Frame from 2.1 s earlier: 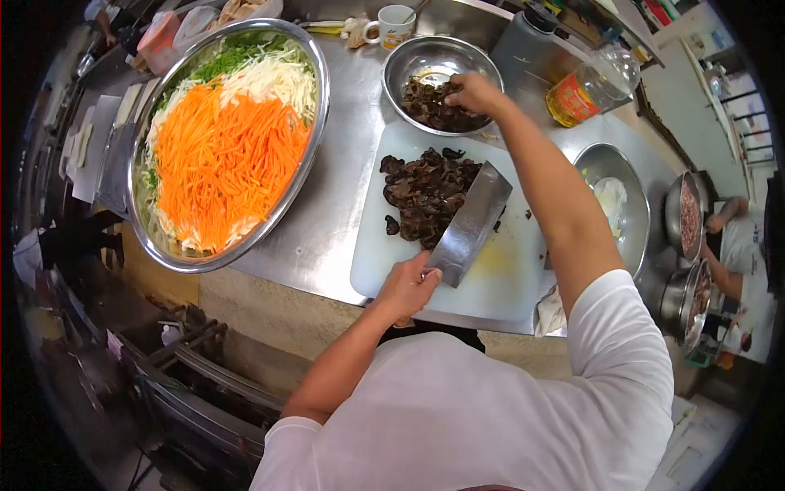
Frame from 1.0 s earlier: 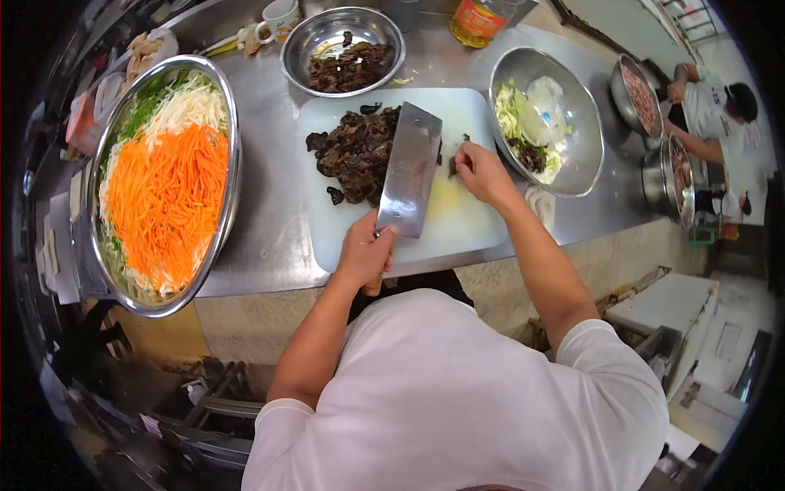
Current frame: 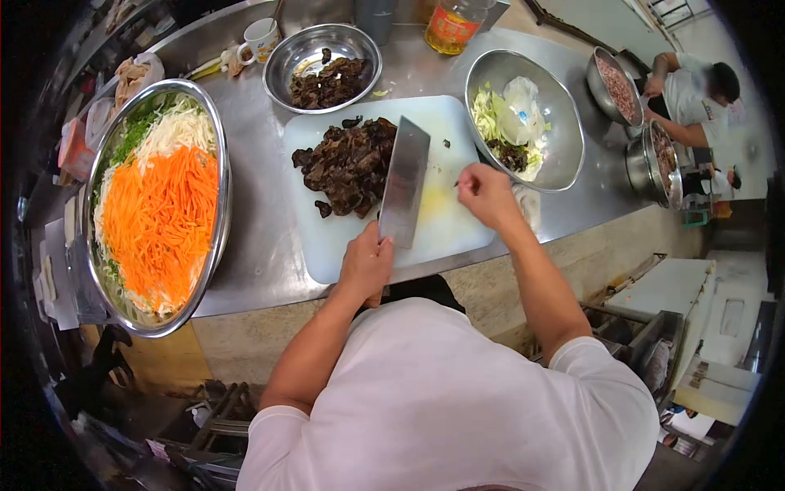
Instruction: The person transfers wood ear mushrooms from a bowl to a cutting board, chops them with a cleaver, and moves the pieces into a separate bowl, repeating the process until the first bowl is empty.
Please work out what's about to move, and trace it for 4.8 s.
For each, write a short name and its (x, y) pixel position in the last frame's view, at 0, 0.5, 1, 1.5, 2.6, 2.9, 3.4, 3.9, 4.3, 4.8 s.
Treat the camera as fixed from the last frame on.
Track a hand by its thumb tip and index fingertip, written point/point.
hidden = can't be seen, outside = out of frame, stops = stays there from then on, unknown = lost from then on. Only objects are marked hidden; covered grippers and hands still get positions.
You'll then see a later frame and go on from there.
steel cleaver: (402, 190) (397, 174) (394, 174) (398, 175) (397, 215) (403, 221) (418, 190) (398, 182) (395, 179) (397, 198)
wood ear mushroom piece: hidden hidden (330, 59) (404, 93) (438, 178) (439, 185) hidden hidden hidden hidden
left hand: (388, 236)/(382, 238) (388, 220)/(381, 224) (385, 222)/(378, 229) (390, 223)/(384, 227) (381, 262)/(375, 266) (385, 264)/(375, 271) (405, 232)/(398, 236) (386, 227)/(380, 231) stops
right hand: (465, 180)/(466, 179) (433, 94)/(432, 86) (332, 65)/(331, 64) (401, 91)/(397, 84) (440, 183)/(444, 175) (445, 184)/(449, 180) (490, 145)/(490, 141) (353, 59)/(346, 53) (318, 53)/(319, 55) (359, 167)/(351, 167)

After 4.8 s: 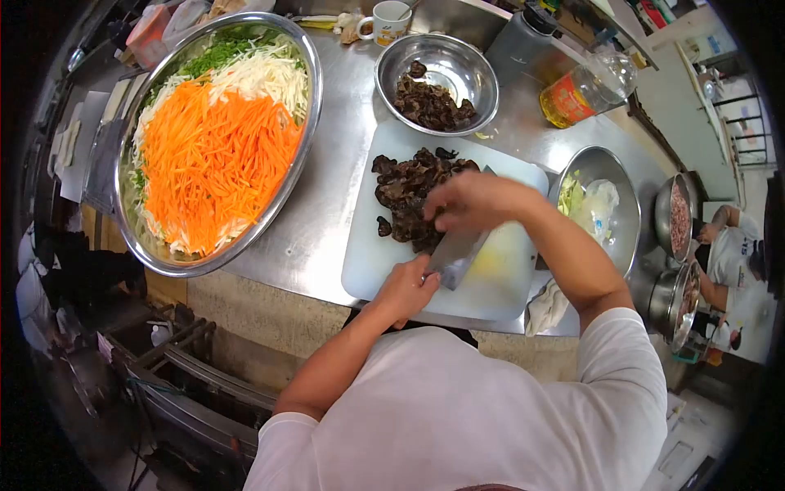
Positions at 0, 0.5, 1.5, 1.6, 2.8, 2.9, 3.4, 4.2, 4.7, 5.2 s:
steel cleaver: (457, 249) (464, 233) (464, 239) (458, 233) (466, 233) (467, 232) (467, 232) (467, 238) (460, 272) (460, 272)
wood ear mushroom piece: hidden (461, 98) (499, 233) (499, 238) hidden hidden hidden hidden hidden hidden
wood ear mushroom piece: hidden hidden hidden hidden hidden hidden (419, 69) (504, 236) (504, 249) (503, 247)
left hand: (437, 271)/(425, 271) (436, 273)/(423, 276) (437, 281)/(436, 277) (430, 278)/(432, 273) (436, 273)/(424, 273) (438, 272)/(424, 273) (439, 270)/(426, 273) (437, 277)/(430, 276) (426, 302)/(428, 300) (427, 303)/(423, 303)
right hand: (444, 212)/(435, 207) (449, 93)/(455, 93) (500, 227)/(502, 224) (498, 230)/(498, 225) (431, 84)/(430, 80) (437, 81)/(432, 79) (424, 64)/(419, 60) (504, 239)/(513, 235) (513, 249)/(513, 249) (509, 248)/(510, 249)

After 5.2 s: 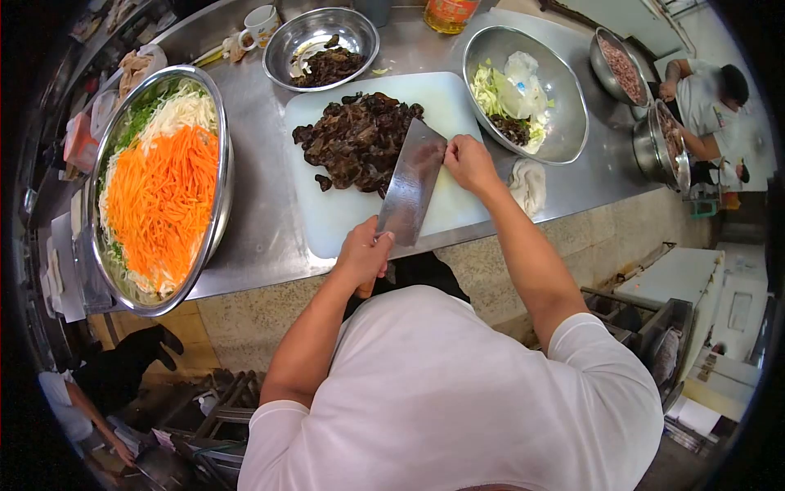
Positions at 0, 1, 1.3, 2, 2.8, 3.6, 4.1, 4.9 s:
steel cleaver: (408, 189) (397, 155) (395, 152) (394, 158) (400, 181) (374, 157) (399, 150) (397, 163)
wood ear mushroom piece: hidden hidden (332, 49) (434, 141) (440, 153) hidden hidden hidden
left hand: (391, 231)/(390, 234) (381, 200)/(375, 207) (385, 198)/(374, 209) (382, 205)/(380, 208) (381, 223)/(382, 224) (362, 205)/(363, 205) (386, 195)/(379, 196) (387, 192)/(376, 199)
right hand: (449, 150)/(452, 151) (337, 57)/(334, 56) (335, 54)/(336, 55) (438, 141)/(436, 137) (447, 151)/(446, 145) (430, 134)/(428, 129) (343, 39)/(336, 34) (369, 155)/(366, 142)

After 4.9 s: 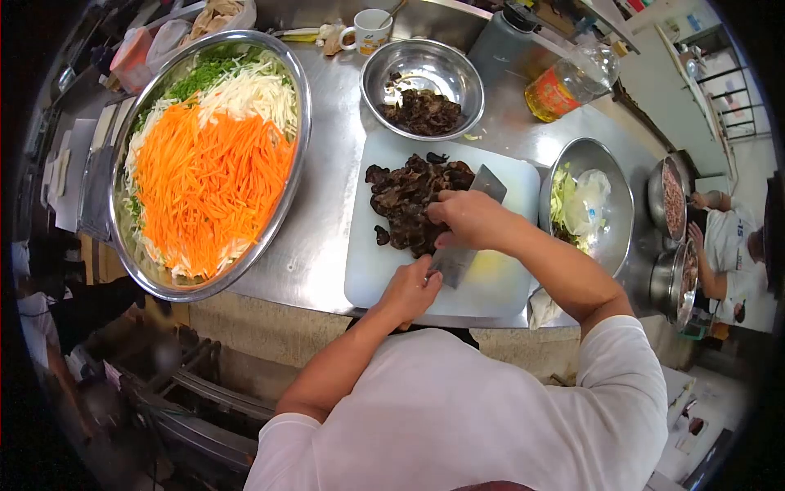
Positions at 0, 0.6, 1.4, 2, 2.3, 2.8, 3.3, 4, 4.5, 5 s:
steel cleaver: (460, 245) (464, 232) (467, 235) (430, 218) (373, 207) (371, 206) (370, 206) (423, 232) (467, 282) (474, 283)
wood ear mushroom piece: hidden (410, 96) (467, 100) (482, 227) hidden hidden hidden hidden hidden hidden
wood ear mushroom piece: hidden hidden hidden hidden hidden (437, 92) (448, 104) (496, 244) (499, 248) (501, 249)
left hand: (440, 270)/(426, 271) (439, 275)/(426, 276) (439, 273)/(427, 273) (417, 275)/(416, 273) (380, 262)/(380, 255) (379, 260)/(378, 251) (379, 260)/(379, 254) (403, 283)/(403, 280) (439, 315)/(438, 311) (448, 322)/(437, 325)
right hand: (440, 233)/(442, 219) (413, 94)/(411, 88) (461, 109)/(456, 100) (476, 227)/(481, 214) (444, 141)/(447, 130) (434, 99)/(430, 92) (445, 90)/(447, 96) (502, 250)/(505, 243) (506, 248)/(509, 248) (507, 251)/(510, 249)

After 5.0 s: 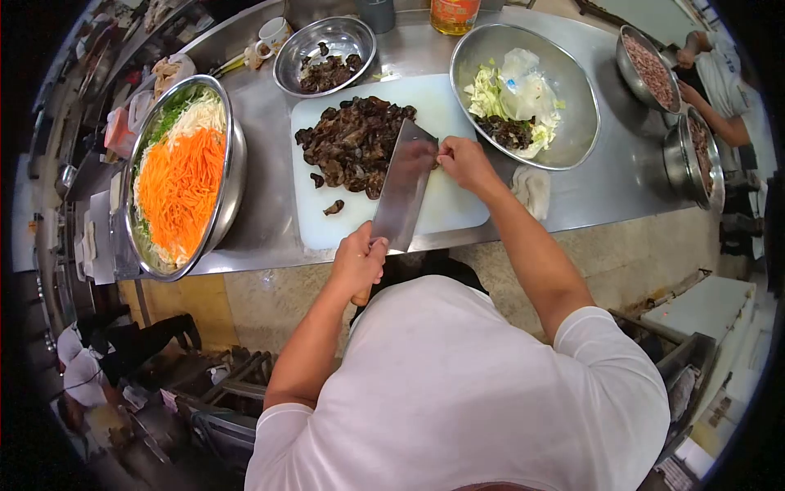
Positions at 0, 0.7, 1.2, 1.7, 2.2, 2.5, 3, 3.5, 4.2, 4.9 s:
steel cleaver: (402, 193) (393, 165) (385, 168) (382, 163) (388, 165) (390, 166) (309, 150) (298, 159) (299, 158) (363, 158)
wood ear mushroom piece: hidden hidden hidden (340, 64) (416, 81) hidden hidden hidden hidden hidden
wood ear mushroom piece: hidden hidden hidden hidden hidden hidden hidden hidden (344, 56) (426, 149)
left hand: (386, 238)/(378, 245) (380, 208)/(378, 210) (370, 204)/(364, 208) (368, 207)/(365, 209) (373, 208)/(367, 211) (373, 209)/(376, 203) (312, 199)/(314, 195) (309, 203)/(310, 198) (308, 203)/(312, 204) (347, 207)/(347, 211)
right hand: (440, 156)/(444, 155) (511, 109)/(512, 101) (330, 78)/(329, 73) (332, 55)/(336, 60) (406, 67)/(412, 78) (506, 91)/(515, 101) (391, 118)/(388, 109) (348, 69)/(351, 66) (340, 56)/(340, 56) (437, 152)/(434, 146)

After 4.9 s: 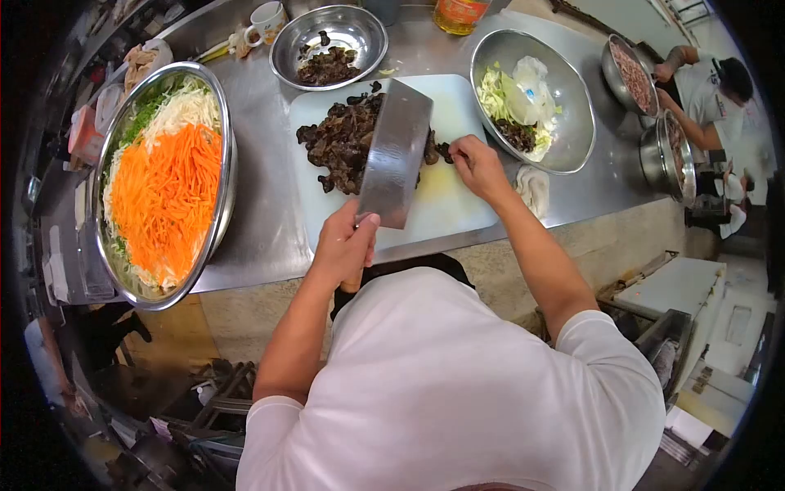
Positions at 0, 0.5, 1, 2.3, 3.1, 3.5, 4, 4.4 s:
steel cleaver: (392, 162) (415, 184) (412, 169) (399, 167) (403, 162) (401, 160) (405, 163) (405, 168)
wood ear mushroom piece: hidden hidden hidden hidden hidden (344, 44) (354, 37) (448, 141)
left hand: (377, 214)/(375, 219) (397, 223)/(394, 226) (396, 208)/(392, 213) (386, 204)/(378, 209) (386, 207)/(376, 213) (387, 209)/(376, 215) (385, 205)/(377, 209) (391, 210)/(391, 210)
right hand: (456, 155)/(454, 149) (456, 152)/(458, 149) (514, 122)/(513, 121) (328, 40)/(331, 36) (335, 61)/(332, 55) (346, 49)/(341, 46) (350, 40)/(352, 35) (442, 148)/(448, 135)

